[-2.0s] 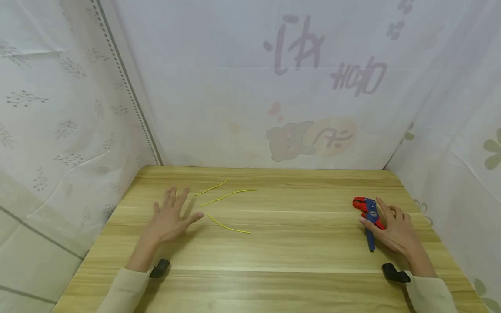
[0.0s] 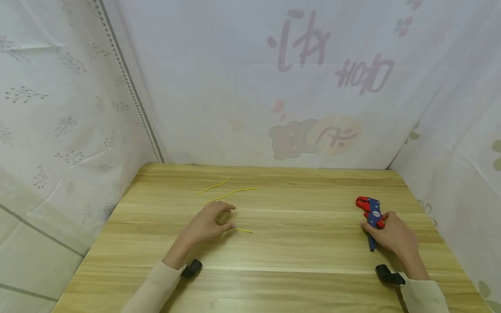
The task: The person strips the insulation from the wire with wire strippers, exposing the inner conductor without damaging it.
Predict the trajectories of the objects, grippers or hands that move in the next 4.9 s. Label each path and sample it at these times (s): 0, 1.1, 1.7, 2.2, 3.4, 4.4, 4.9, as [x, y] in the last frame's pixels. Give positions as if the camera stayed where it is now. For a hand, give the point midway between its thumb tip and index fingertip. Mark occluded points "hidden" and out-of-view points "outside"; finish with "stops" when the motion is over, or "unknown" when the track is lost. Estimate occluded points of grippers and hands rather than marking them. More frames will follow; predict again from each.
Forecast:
red and blue wire stripper: [375, 216] [372, 216] [369, 214] [364, 212] [346, 210] [331, 212] [324, 212]
yellow wire: [233, 229] [231, 227] [232, 221] [231, 220] [237, 211] [240, 208] [241, 207]
left hand: [229, 219] [226, 230] [226, 225] [227, 223] [234, 215] [238, 210] [241, 208]
right hand: [371, 222] [368, 223] [358, 228] [348, 216] [332, 215] [316, 219] [309, 221]

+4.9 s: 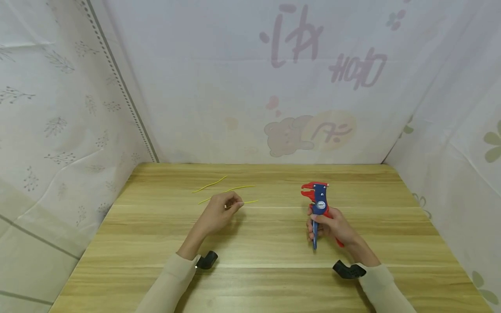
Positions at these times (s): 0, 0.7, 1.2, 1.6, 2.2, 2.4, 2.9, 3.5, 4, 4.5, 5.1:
red and blue wire stripper: [320, 208] [312, 209] [306, 208] [301, 208] [297, 208] [296, 207] [295, 209] stops
yellow wire: [236, 204] [242, 201] [245, 201] [246, 199] [249, 195] [250, 195] [253, 196] stops
left hand: [237, 206] [242, 204] [245, 203] [246, 201] [249, 198] [250, 198] [252, 199] stops
right hand: [306, 217] [297, 218] [291, 219] [287, 218] [282, 218] [281, 219] [280, 221] [279, 223] stops

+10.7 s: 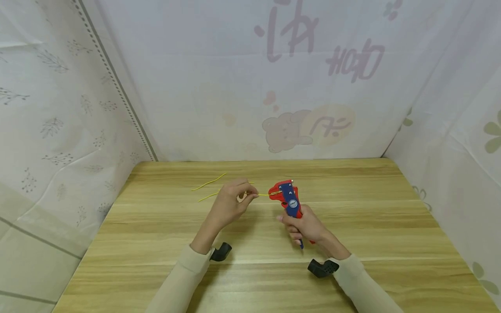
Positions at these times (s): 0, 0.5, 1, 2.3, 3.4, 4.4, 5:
red and blue wire stripper: [293, 206] [292, 207] [295, 207] [311, 202] [322, 200] stops
yellow wire: [254, 195] [253, 194] [252, 195] [239, 197] [224, 206] [222, 208] [218, 211]
left hand: [253, 197] [252, 198] [251, 198] [237, 199] [220, 208] [217, 210] [220, 198]
right hand: [278, 222] [278, 223] [281, 222] [296, 213] [307, 210] stops

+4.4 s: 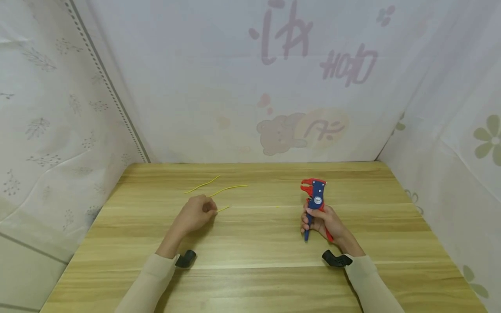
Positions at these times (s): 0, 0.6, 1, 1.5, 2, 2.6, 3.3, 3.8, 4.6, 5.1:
red and blue wire stripper: [316, 203] [316, 204] [316, 203] [315, 203] [315, 204] [315, 204] [312, 204] [309, 205] [304, 207] [300, 210]
yellow wire: [214, 212] [200, 217] stops
yellow wire: [221, 190] [221, 190] [221, 190] [224, 190] [223, 191] [220, 192] [223, 192] [230, 195] [238, 200] [242, 204]
left hand: [210, 213] [213, 201] [217, 190] [220, 191] [220, 193] [217, 193] [219, 194] [225, 198] [235, 203] [239, 206]
right hand: [301, 212] [301, 211] [301, 211] [300, 211] [300, 212] [299, 212] [297, 213] [292, 215] [288, 216] [285, 221]

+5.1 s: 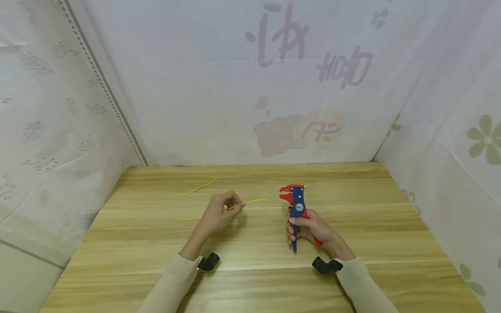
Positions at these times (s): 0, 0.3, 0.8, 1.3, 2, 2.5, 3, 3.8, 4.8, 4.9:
yellow wire: [240, 204] [242, 204] [244, 204] [246, 205] [252, 206] [253, 206] [253, 206] [253, 205] [242, 201] [241, 200]
right hand: [284, 221] [282, 223] [280, 226] stops

